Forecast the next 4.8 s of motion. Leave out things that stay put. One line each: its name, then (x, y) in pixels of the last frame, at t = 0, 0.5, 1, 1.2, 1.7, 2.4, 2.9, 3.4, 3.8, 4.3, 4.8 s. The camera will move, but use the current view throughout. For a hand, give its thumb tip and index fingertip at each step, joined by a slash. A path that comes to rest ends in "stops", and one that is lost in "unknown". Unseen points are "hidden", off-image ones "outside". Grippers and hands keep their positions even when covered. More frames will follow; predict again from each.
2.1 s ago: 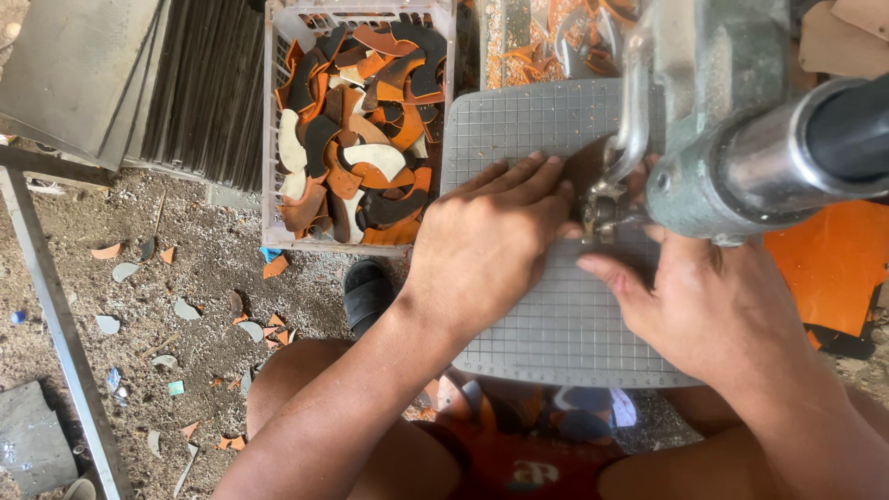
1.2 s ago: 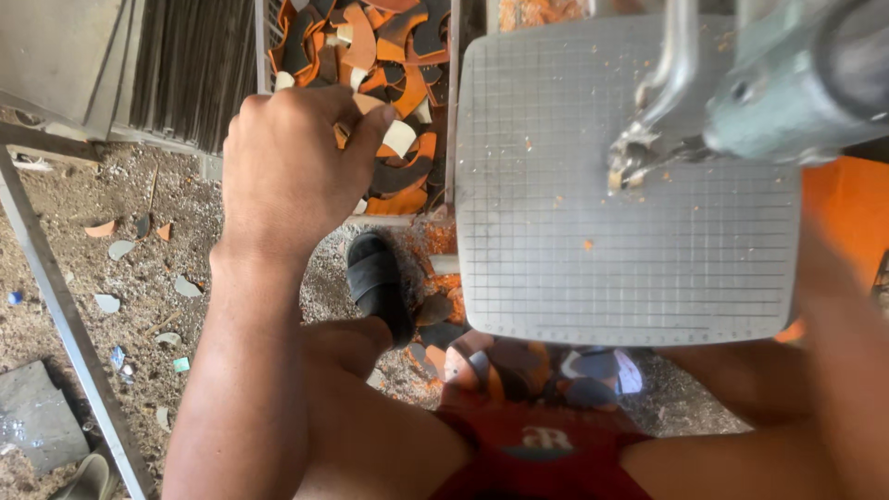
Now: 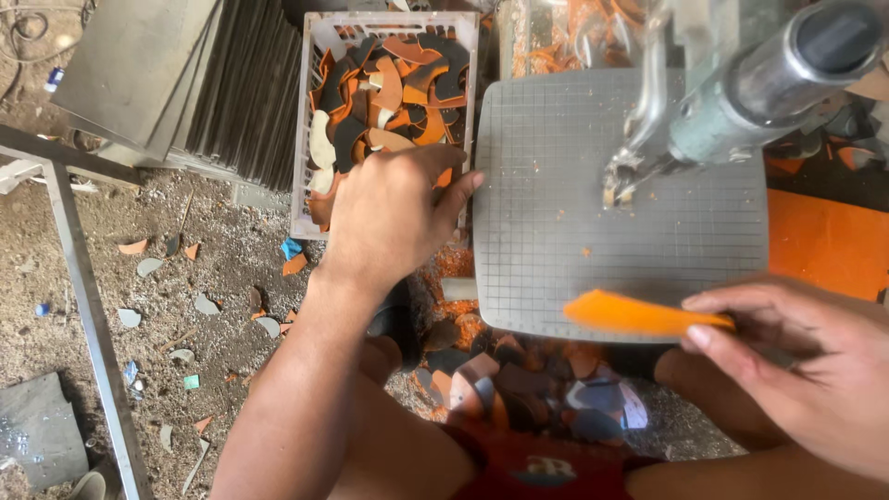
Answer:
curved dark brown leather piece with orange side: (642, 315) (605, 284) (614, 251) (619, 246) (629, 237) (630, 237) (630, 233) (626, 227) (612, 221) (603, 201) (597, 190)
left hand: (476, 178)/(460, 165) (571, 348)/(573, 305) (622, 306)/(603, 258) (640, 301)/(610, 254) (662, 297)/(622, 248) (654, 282)/(614, 269) (652, 281)/(597, 250) (631, 279)/(588, 230) (605, 266)/(577, 203) (583, 242)/(587, 167) (574, 220)/(597, 147)
right hand: (707, 337)/(694, 311) (672, 305)/(647, 275) (689, 316)/(656, 291) (691, 300)/(661, 271) (694, 282)/(669, 270) (694, 278)/(671, 256) (686, 275)/(678, 251) (660, 282)/(670, 253) (629, 286)/(681, 213) (608, 269)/(670, 198) (597, 249)/(659, 172)

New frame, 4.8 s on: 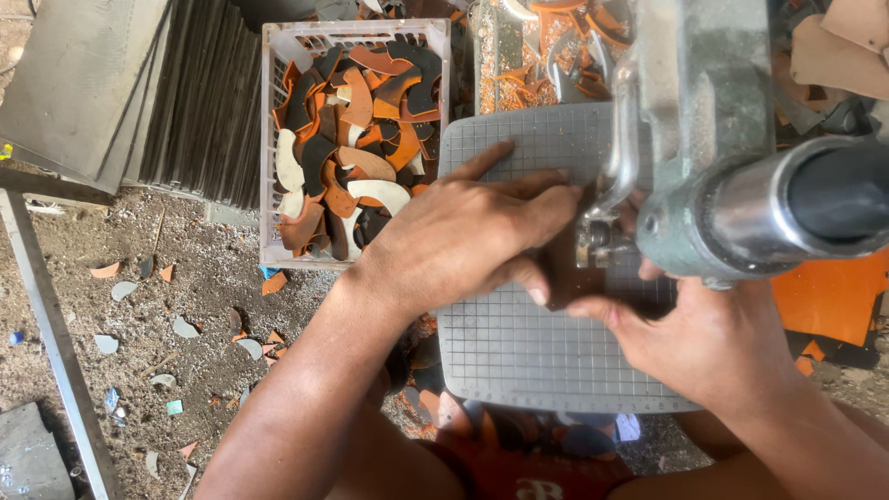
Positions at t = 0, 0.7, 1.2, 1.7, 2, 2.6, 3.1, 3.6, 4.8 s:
curved dark brown leather piece with orange side: (567, 250) (564, 238) (568, 234) (573, 221) (575, 213) (577, 166) hidden hidden (347, 87)
left hand: (543, 282)/(564, 208) (541, 278)/(541, 223) (560, 279)/(542, 276) (552, 269)/(545, 257) (554, 258)/(546, 249) (556, 215)/(552, 209) (358, 164)/(344, 133) (340, 225)/(330, 205) (557, 349)/(561, 314)
right hand: (569, 311)/(632, 233) (567, 298)/(654, 227) (603, 313)/(651, 249) (605, 317)/(647, 231) (597, 311)/(647, 220) (596, 291)/(651, 214) (666, 227)/(684, 180) (535, 389)/(534, 361) (690, 366)/(655, 351)

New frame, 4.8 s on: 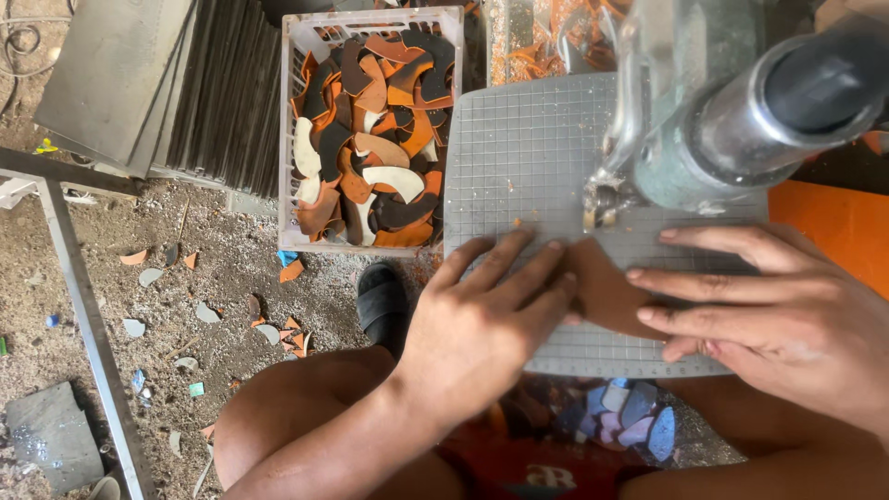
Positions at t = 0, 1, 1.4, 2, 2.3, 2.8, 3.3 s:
curved reddish-brown leather piece: (608, 289) (609, 279) (598, 274) (589, 259) (586, 253) (578, 241) (575, 228)
left hand: (554, 314)/(558, 280) (561, 292)/(556, 264) (564, 279)/(553, 252) (550, 255)/(548, 229) (551, 249)/(545, 217) (548, 235)/(541, 197) (554, 212)/(547, 170)
right hand: (688, 337)/(653, 322) (691, 318)/(656, 301) (666, 328)/(640, 299) (643, 327)/(627, 291) (620, 324)/(632, 269) (596, 313)/(650, 233) (573, 297)/(640, 201)

